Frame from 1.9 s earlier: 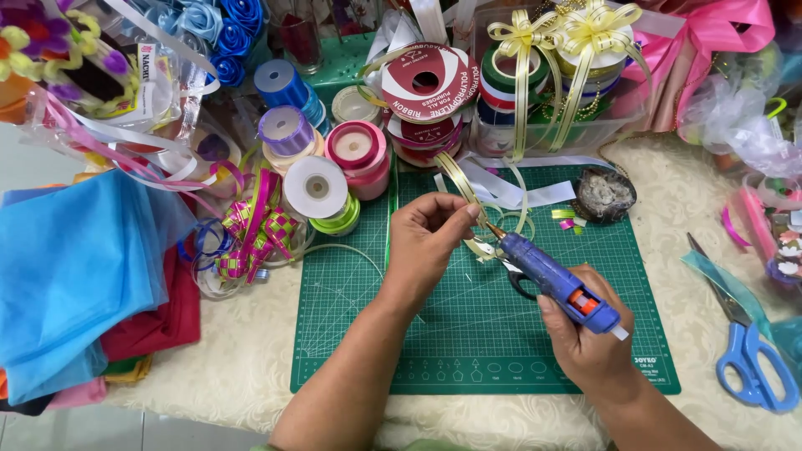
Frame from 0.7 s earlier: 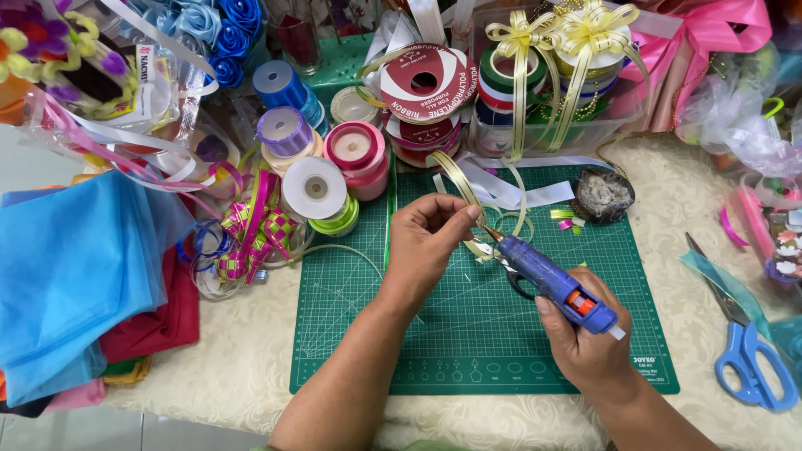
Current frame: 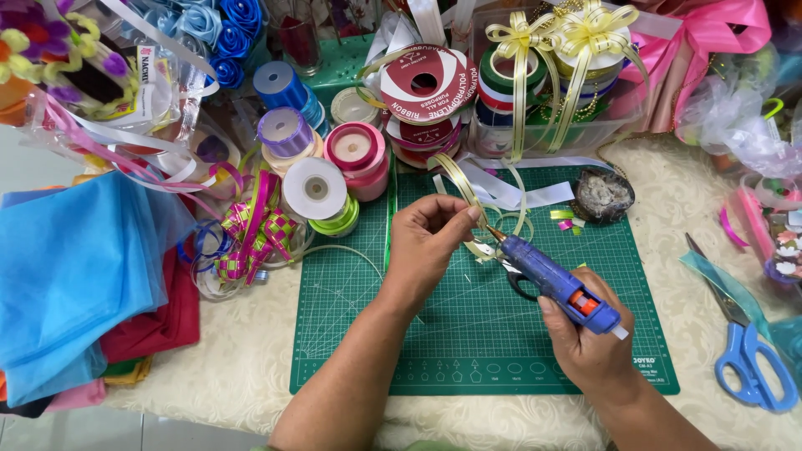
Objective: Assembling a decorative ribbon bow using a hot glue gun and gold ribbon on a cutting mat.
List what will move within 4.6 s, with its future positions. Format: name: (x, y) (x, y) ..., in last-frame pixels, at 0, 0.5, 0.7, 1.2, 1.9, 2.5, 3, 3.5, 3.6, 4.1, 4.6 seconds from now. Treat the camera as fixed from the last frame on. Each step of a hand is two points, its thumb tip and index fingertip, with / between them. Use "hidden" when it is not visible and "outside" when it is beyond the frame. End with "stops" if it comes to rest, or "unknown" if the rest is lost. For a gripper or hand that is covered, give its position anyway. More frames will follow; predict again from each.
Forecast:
blue hot glue gun: (553, 278) (646, 231) (687, 230) (687, 230) (726, 234) (648, 211) (653, 219) stops
gold ribbon strip: (455, 177) (452, 179) (453, 179) (454, 180) (455, 178) (454, 179) (507, 204) (490, 220) (485, 221) (489, 217) (496, 221)
left hand: (477, 210)/(473, 214) (470, 205)/(468, 212) (471, 206)/(470, 213) (471, 206)/(469, 213) (471, 206)/(469, 212) (472, 206)/(470, 213) (494, 253)/(485, 255) (480, 250)/(481, 252) (477, 241)/(477, 244) (490, 215)/(484, 215) (502, 225)/(498, 225)
right hand: (546, 300)/(554, 293) (632, 246)/(621, 244) (680, 237)/(656, 259) (676, 236)/(663, 252) (712, 244)/(707, 267) (636, 223)/(632, 234) (580, 245)/(564, 242) (527, 222)/(501, 224) (524, 231)/(503, 231) (512, 254)/(503, 253) (511, 250)/(504, 252)

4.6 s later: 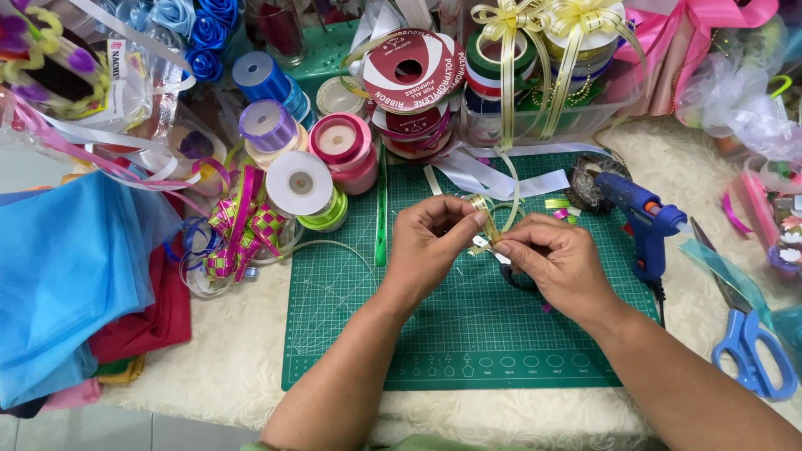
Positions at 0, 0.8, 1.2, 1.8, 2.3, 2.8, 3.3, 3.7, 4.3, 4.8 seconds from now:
gold ribbon strip: (482, 213) (488, 214) (489, 214) (494, 212) (499, 208) (502, 211) (488, 193) (476, 207) stops
gold ribbon strip: (336, 243) (336, 243) (336, 243) (336, 243) (336, 243) (336, 243) (368, 266) (370, 269) (448, 242) (395, 175)
left hand: (488, 217)/(484, 217) (494, 223)/(489, 221) (493, 225)/(489, 224) (499, 238)/(493, 214) (505, 235)/(494, 210) (500, 231)/(503, 231) (342, 241)/(357, 232) (344, 246)/(353, 247) (461, 225)/(463, 218) (391, 169)/(379, 154)
right hand: (499, 243)/(492, 244) (498, 237)/(494, 248) (499, 239)/(495, 251) (499, 238)/(495, 240) (513, 228)/(507, 231) (509, 230)/(507, 230) (490, 213)/(490, 216) (499, 212)/(492, 212) (537, 213)/(523, 207) (430, 337)/(407, 316)

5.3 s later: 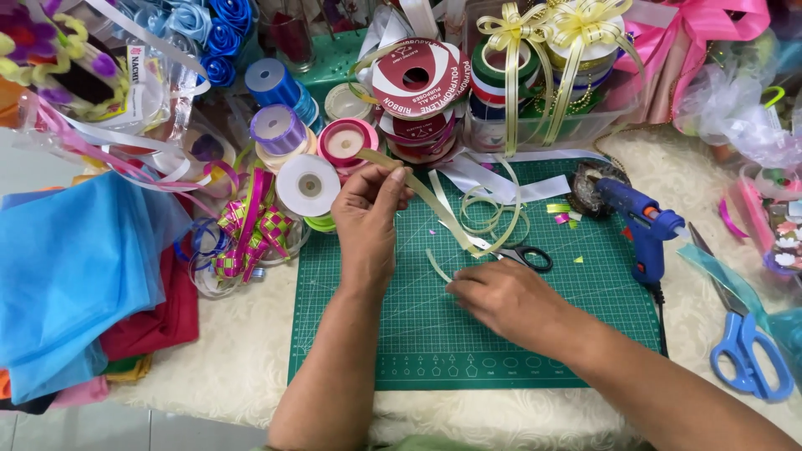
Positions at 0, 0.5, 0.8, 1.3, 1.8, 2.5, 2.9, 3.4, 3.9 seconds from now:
blue hot glue gun: (640, 213) (640, 213) (638, 214) (635, 281) (552, 299) stops
gold ribbon strip: (420, 190) (448, 219) (466, 244) (461, 225) (450, 221) stops
left hand: (401, 172)/(402, 171) (440, 189)/(446, 191) (457, 203)/(456, 195) (451, 204)/(453, 199) (441, 198)/(439, 194) stops
right hand: (459, 304)/(451, 288) (669, 277)/(688, 281) (624, 250)/(638, 230) (615, 302)/(605, 280) (541, 322)/(540, 313) (539, 323)/(544, 311) (537, 322)/(543, 318) stops

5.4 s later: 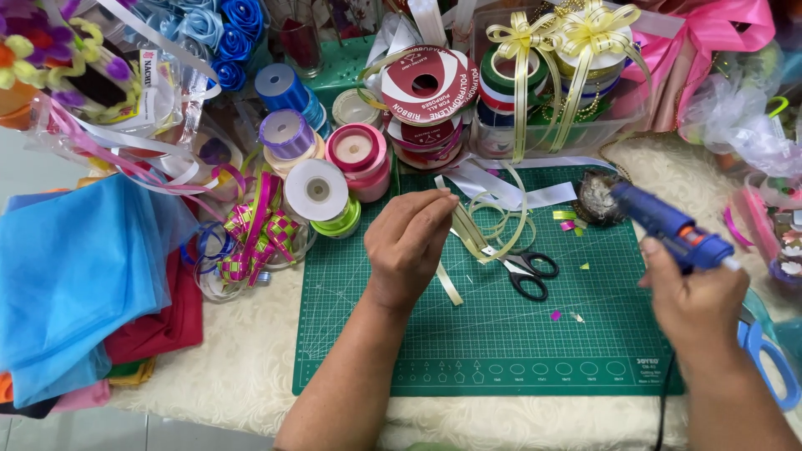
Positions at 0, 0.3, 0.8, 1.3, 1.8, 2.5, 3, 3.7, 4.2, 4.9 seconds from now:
blue hot glue gun: (667, 228) (670, 207) (663, 213) stops
gold ribbon strip: (465, 225) (464, 219) (455, 219) (460, 222) (462, 227) (495, 240) (500, 247) (502, 252) stops
left hand: (454, 203)/(454, 200) (448, 199)/(448, 192) (433, 192)/(433, 183) (455, 190)/(449, 185) (450, 191)/(445, 184) (487, 219)/(493, 223) (491, 222)/(496, 228) (500, 227)/(504, 234) (503, 228)/(505, 237) (506, 229)/(508, 238)
right hand: (653, 241)/(652, 266) (662, 219)/(657, 218) (704, 231)/(745, 219) (486, 278)/(478, 275) (491, 291)/(485, 286) (530, 266)/(515, 263) (521, 265)/(520, 261) (513, 264)/(510, 256) (512, 264)/(505, 246) (510, 265)/(505, 256)

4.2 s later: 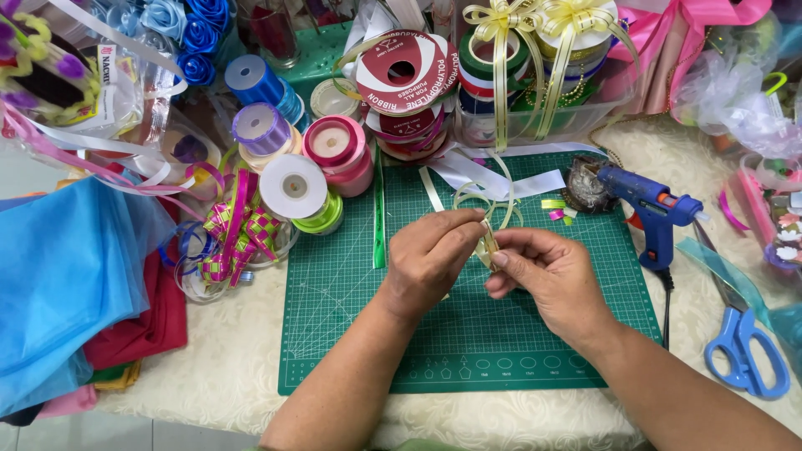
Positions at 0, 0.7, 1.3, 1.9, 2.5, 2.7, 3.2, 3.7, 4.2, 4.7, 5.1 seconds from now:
gold ribbon strip: (487, 243) (488, 244) (494, 242) (505, 218) (488, 220) (495, 221) (493, 225) (489, 224) (491, 226) (506, 193) (508, 185)
left hand: (483, 221)/(486, 229) (487, 221)/(489, 230) (494, 227)/(498, 232) (500, 239)/(482, 189) (484, 235)/(464, 179) (490, 236)/(470, 177) (489, 243)/(468, 178) (486, 238)/(469, 177) (489, 240)/(474, 180) (422, 229)/(421, 222) (423, 267)/(415, 257)
right hand: (497, 257)/(490, 238) (496, 257)/(491, 247) (500, 258)/(495, 257) (508, 241)/(503, 240) (507, 238)/(504, 225) (508, 238)/(502, 239) (517, 228)/(506, 235) (508, 236)/(500, 236) (501, 238)/(499, 235) (508, 213)/(506, 213) (502, 205)/(500, 204)

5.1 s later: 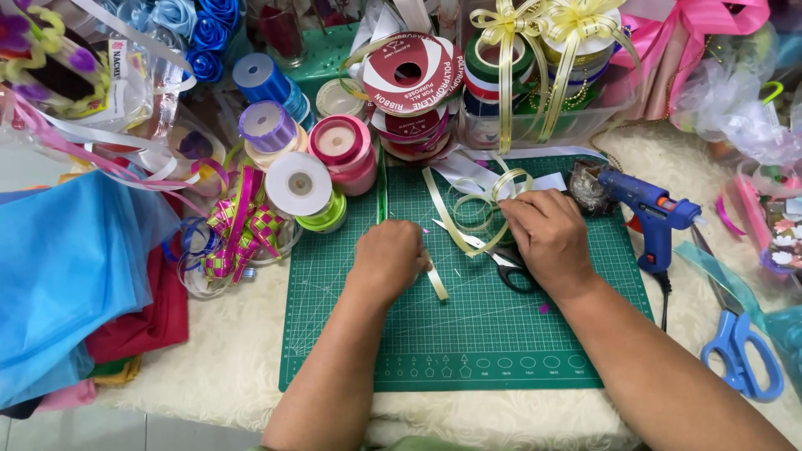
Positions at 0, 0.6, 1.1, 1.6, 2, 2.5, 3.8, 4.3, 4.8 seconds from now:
blue hot glue gun: (648, 204) (648, 204) (648, 204) (648, 204) (648, 204) (648, 204) (545, 262) stops
short gold ribbon strip: (434, 276) (476, 246) (501, 240) (522, 237) (513, 243) (435, 209) hidden hidden hidden
left hand: (424, 268)/(416, 258) (460, 230)/(461, 222) (488, 227)/(486, 209) (496, 235)/(507, 231) (496, 232)/(504, 227) (450, 202)/(455, 195) (446, 201)/(449, 199) (450, 204)/(451, 202) (453, 207)/(452, 205)
right hand: (504, 207)/(502, 206) (494, 250)/(490, 242) (498, 254)/(496, 247) (512, 239)/(517, 225) (521, 236)/(523, 233) (656, 247)/(677, 215) (531, 283)/(530, 273) (531, 286)/(533, 271) (532, 289)/(536, 277)

